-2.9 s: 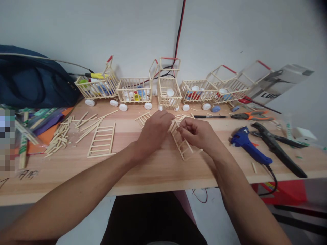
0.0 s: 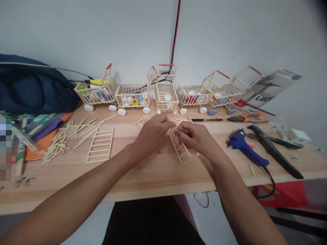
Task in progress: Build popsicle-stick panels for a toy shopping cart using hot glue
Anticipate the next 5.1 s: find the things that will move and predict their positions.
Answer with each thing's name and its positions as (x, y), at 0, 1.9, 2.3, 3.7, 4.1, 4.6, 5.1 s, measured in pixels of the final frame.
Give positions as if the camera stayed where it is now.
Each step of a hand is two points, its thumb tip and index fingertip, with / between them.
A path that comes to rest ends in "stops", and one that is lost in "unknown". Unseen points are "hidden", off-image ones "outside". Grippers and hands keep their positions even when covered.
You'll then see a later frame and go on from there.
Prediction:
right hand: (177, 135)/(181, 138) (275, 100)/(268, 103) (265, 95)/(256, 90) (179, 150)/(172, 137) (179, 148)/(172, 137) stops

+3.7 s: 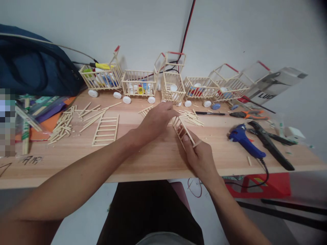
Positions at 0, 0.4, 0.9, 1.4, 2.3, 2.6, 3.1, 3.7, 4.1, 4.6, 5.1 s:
left hand: (174, 114)/(178, 118) (172, 114)/(176, 118) (173, 113)/(176, 118) (172, 112)/(176, 117) (174, 113)/(175, 119) (174, 114)/(175, 119) (173, 112)/(178, 112) (173, 115)/(175, 118) stops

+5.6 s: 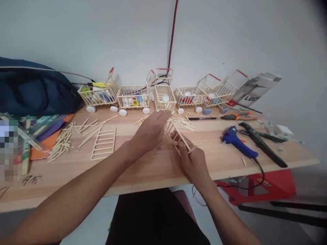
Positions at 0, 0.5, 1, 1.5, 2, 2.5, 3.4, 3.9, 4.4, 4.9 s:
L-shaped wooden stick panel assembly: (174, 133) (176, 133) (180, 130) (183, 129) (183, 130) (179, 135) (175, 138) stops
left hand: (160, 125)/(173, 117) (157, 125)/(173, 110) (158, 125)/(166, 104) (158, 125)/(163, 109) (162, 122)/(165, 114) (159, 126)/(162, 126) (155, 131)/(158, 129) (156, 130)/(157, 125) (100, 128)/(100, 125) (90, 143)/(93, 144)
right hand: (180, 142)/(173, 133) (182, 141)/(175, 132) (187, 139)/(178, 132) (190, 138)/(182, 132) (189, 137)/(180, 132) (181, 143)/(176, 133) (170, 122)/(167, 120) (163, 126)/(162, 127) (168, 124)/(167, 126) (170, 124)/(169, 127)

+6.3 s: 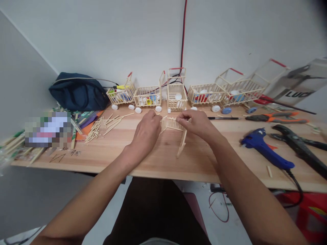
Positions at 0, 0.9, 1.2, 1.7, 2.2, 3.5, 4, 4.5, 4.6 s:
ladder-shaped wooden stick panel: (160, 129) (162, 125) (163, 130) (161, 134) (155, 130) (162, 123) (164, 123) stops
left hand: (157, 123)/(162, 124) (160, 124)/(166, 124) (160, 123)/(166, 121) (160, 123)/(166, 119) (153, 121)/(158, 116) (158, 121)/(165, 121) (160, 121)/(167, 122) (164, 123)/(168, 120) (166, 122)/(168, 119)
right hand: (179, 120)/(179, 124) (181, 119)/(181, 123) (181, 119)/(181, 123) (180, 119)/(181, 124) (181, 119)/(182, 123) (181, 119)/(182, 124) (181, 119)/(182, 124) (181, 118)/(175, 117) (182, 118)/(174, 116)

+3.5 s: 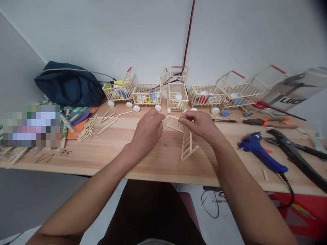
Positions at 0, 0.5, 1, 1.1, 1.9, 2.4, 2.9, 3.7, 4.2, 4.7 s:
L-shaped wooden stick panel assembly: (185, 137) (185, 138) (185, 137) (184, 137) (183, 136) (182, 136) (180, 135) (177, 134) stops
ladder-shaped wooden stick panel: (163, 124) (165, 124) (166, 122) (167, 122) (160, 129) (157, 131) (153, 129) (155, 131) (156, 133) (155, 133)
left hand: (159, 122)/(166, 122) (160, 122)/(168, 122) (165, 123)/(168, 121) (166, 123)/(169, 119) (169, 121)/(179, 120) (170, 121)/(174, 125) (165, 118)/(170, 119) (166, 119)/(171, 122) (163, 121)/(169, 122) unknown
right hand: (182, 120)/(182, 125) (182, 120)/(182, 125) (182, 119)/(175, 117) (183, 119)/(174, 116) (183, 119)/(173, 112) (181, 119)/(171, 114) (177, 118)/(166, 113) (173, 118)/(168, 118) stops

